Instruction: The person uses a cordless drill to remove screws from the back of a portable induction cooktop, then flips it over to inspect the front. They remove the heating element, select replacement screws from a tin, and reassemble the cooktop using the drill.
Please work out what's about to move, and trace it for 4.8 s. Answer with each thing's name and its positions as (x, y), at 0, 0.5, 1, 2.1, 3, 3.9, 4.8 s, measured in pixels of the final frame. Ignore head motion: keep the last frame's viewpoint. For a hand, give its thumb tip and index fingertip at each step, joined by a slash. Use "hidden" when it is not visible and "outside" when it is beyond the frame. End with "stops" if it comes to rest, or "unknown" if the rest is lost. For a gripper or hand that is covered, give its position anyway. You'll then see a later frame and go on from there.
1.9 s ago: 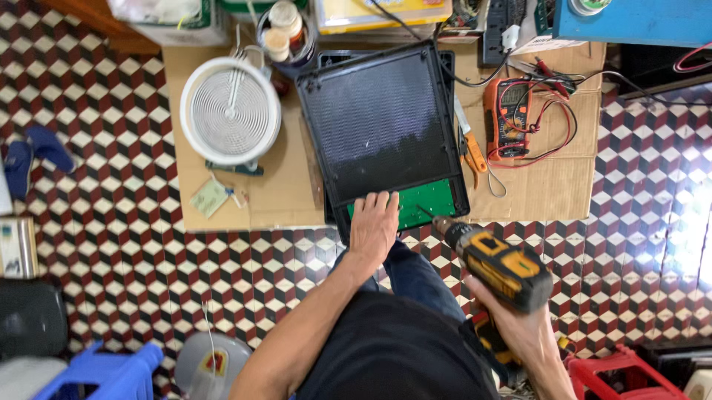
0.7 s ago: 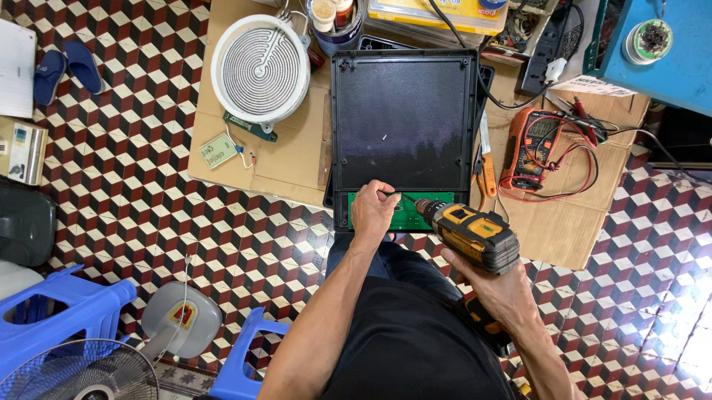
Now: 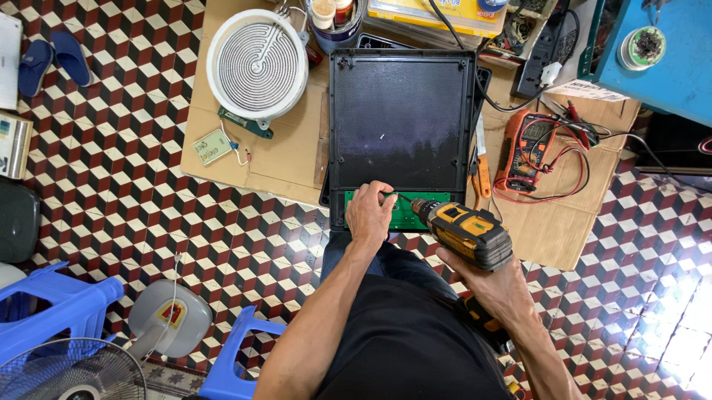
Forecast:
yellow and black cordless drill: (467, 234) (472, 236) (467, 230) (473, 230) (482, 263) (487, 271) (466, 229)
left hand: (396, 197)/(389, 191) (398, 201)/(396, 197) (391, 207)/(394, 195) (386, 131)/(379, 129) (392, 196)/(399, 203) (395, 189)/(402, 199) (396, 191)/(402, 188)
right hand: (440, 255)/(450, 247) (443, 256)/(453, 243) (440, 251)/(447, 243) (443, 249)/(454, 246) (451, 280)/(457, 275) (472, 304)/(460, 282) (436, 252)/(448, 243)

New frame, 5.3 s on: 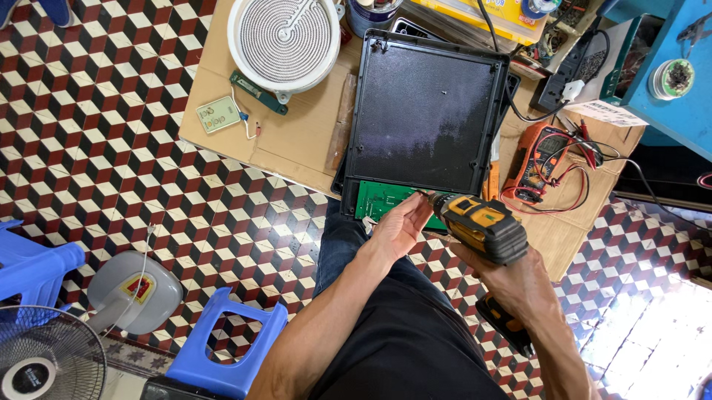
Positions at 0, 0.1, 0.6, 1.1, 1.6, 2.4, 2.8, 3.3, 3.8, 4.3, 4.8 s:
yellow and black cordless drill: (482, 228) (481, 228) (510, 249) (521, 267) (506, 269) (490, 250) (480, 229) (476, 218) (483, 215) (483, 210) (481, 208)
left hand: (417, 195)/(422, 194) (417, 196)/(424, 194) (406, 189)/(409, 190) (420, 194)/(426, 200) (416, 195)/(426, 195) (415, 197)/(424, 195) (416, 197)/(425, 198) (409, 237)/(402, 200) stops
right hand: (452, 251)/(468, 241) (452, 251)/(467, 242) (474, 269)/(484, 265) (487, 285)/(494, 280) (477, 289)/(481, 273) (463, 276)/(461, 256) (458, 262)/(469, 242) (449, 243)/(463, 235) (456, 244)/(466, 232) (455, 239)/(462, 227) (455, 239)/(466, 232)

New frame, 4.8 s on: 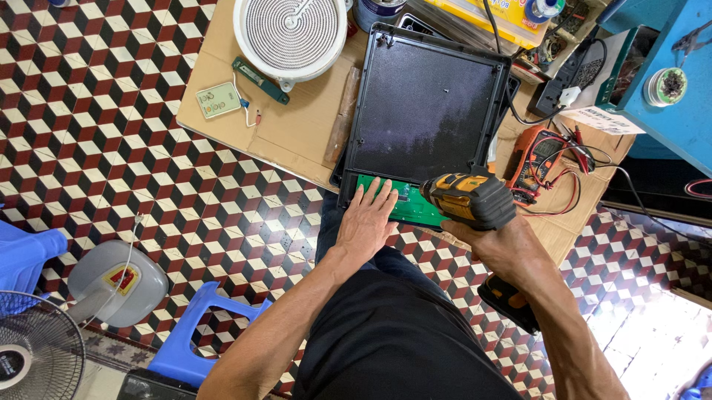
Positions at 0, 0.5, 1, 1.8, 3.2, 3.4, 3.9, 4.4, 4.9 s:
yellow and black cordless drill: (469, 200) (466, 203) (462, 204) (460, 205) (516, 265) (534, 255) (574, 240) (580, 248) (558, 279)
black cooktop top panel with green circuit board: (423, 128) (423, 128) (422, 128) (424, 126) (416, 116) (417, 115) (411, 101) stops
left hand: (396, 225)/(393, 191) (396, 225)/(393, 191) (395, 224)/(394, 190) (395, 223)/(394, 189) (365, 185)/(336, 150) (379, 169)/(363, 140) (445, 57)/(444, 38) (445, 69)/(441, 68) (414, 171)/(420, 171)
right hand: (444, 229)/(454, 224) (443, 229)/(452, 213) (440, 230)/(455, 215) (445, 233)/(458, 210) (486, 281)/(487, 274) (502, 268)/(500, 263) (542, 237)/(548, 223) (539, 247)/(538, 236) (518, 287)/(514, 259)

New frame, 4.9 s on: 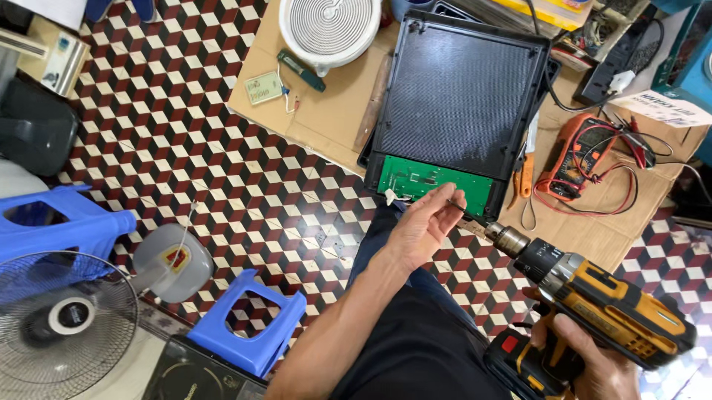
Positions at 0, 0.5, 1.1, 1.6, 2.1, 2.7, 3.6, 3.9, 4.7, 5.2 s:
yellow and black cordless drill: (610, 311) (586, 304) (587, 319) (588, 324) (614, 330) (571, 299) (566, 256) (576, 229) (594, 221) (602, 215)
black cooktop top panel with green circuit board: (456, 118) (456, 118) (430, 116) (442, 118) (442, 118) (442, 118) (442, 118) (442, 118) (471, 121) (479, 117)
left hand: (443, 189)/(450, 189) (403, 197)/(400, 193) (424, 195)/(417, 193) (458, 203)/(459, 199) (492, 200)/(489, 212) (515, 185)/(518, 192) (506, 187)/(518, 190) (509, 187)/(520, 192) stops
right hand: (560, 317)/(557, 285) (537, 308)/(538, 290) (542, 318)/(542, 300) (542, 322)/(539, 303) (574, 327)/(567, 308) (554, 321)/(582, 284) (557, 275)/(591, 222) (565, 249)/(590, 212) (565, 232)/(578, 228) (567, 224)/(593, 202)

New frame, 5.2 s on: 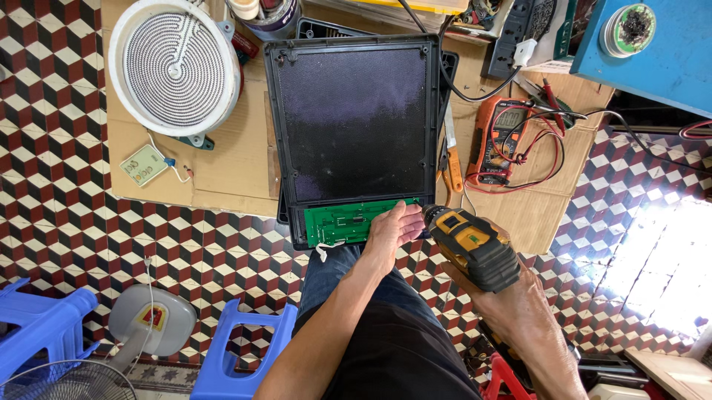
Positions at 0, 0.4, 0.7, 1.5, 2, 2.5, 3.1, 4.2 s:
yellow and black cordless drill: (473, 248) (473, 251) (472, 259) (698, 268) outside (664, 217) (549, 217) (562, 214)
black cooktop top panel with green circuit board: (357, 140) (358, 146) (357, 147) (351, 147) (399, 176) (399, 176) (356, 222) (318, 186)
left hand: (400, 202)/(420, 210) (403, 205)/(420, 213) (404, 206)/(421, 214) (399, 180)/(405, 193) (640, 119)/(640, 92) (376, 230)/(366, 219) (296, 262)/(270, 249) (279, 224)/(253, 224)
right hand: (441, 266)/(466, 230) (448, 267)/(469, 235) (445, 274)/(471, 239) (521, 251)/(534, 215) (629, 245)/(625, 230) (565, 207)/(562, 197) (510, 209)/(509, 202) (383, 188)/(398, 174)

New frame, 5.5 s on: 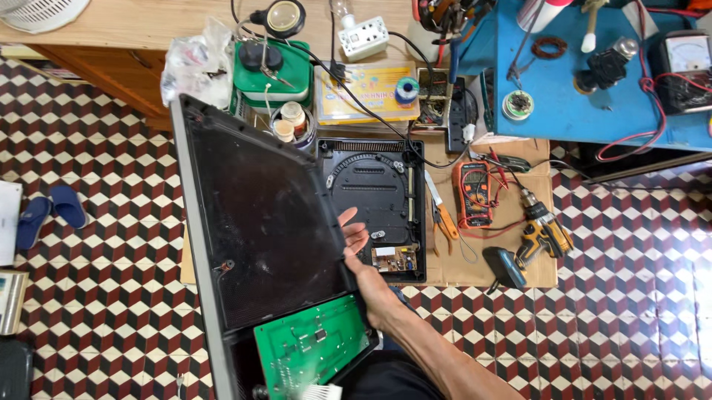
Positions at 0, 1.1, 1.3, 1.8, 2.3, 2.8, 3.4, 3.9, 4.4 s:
black cooktop top panel with green circuit board: (273, 256) (329, 246) (321, 211) (359, 231) (533, 336) (531, 351) (364, 237) (369, 216) (381, 207)
left hand: (281, 253)/(310, 254) (260, 232)/(261, 236) (236, 233)/(247, 227) (265, 233)/(277, 231) (415, 358)/(417, 337) (397, 360)/(405, 338) (302, 236)/(293, 234) (315, 212)/(304, 211) (324, 204)/(312, 201)
right hand: (349, 251)/(327, 268) (399, 234)/(394, 225) (401, 222)/(396, 217) (443, 239)/(427, 248) (568, 284)/(522, 291) (557, 288)/(510, 296) (428, 223)/(419, 241) (424, 202)/(419, 213) (433, 200)/(427, 208)

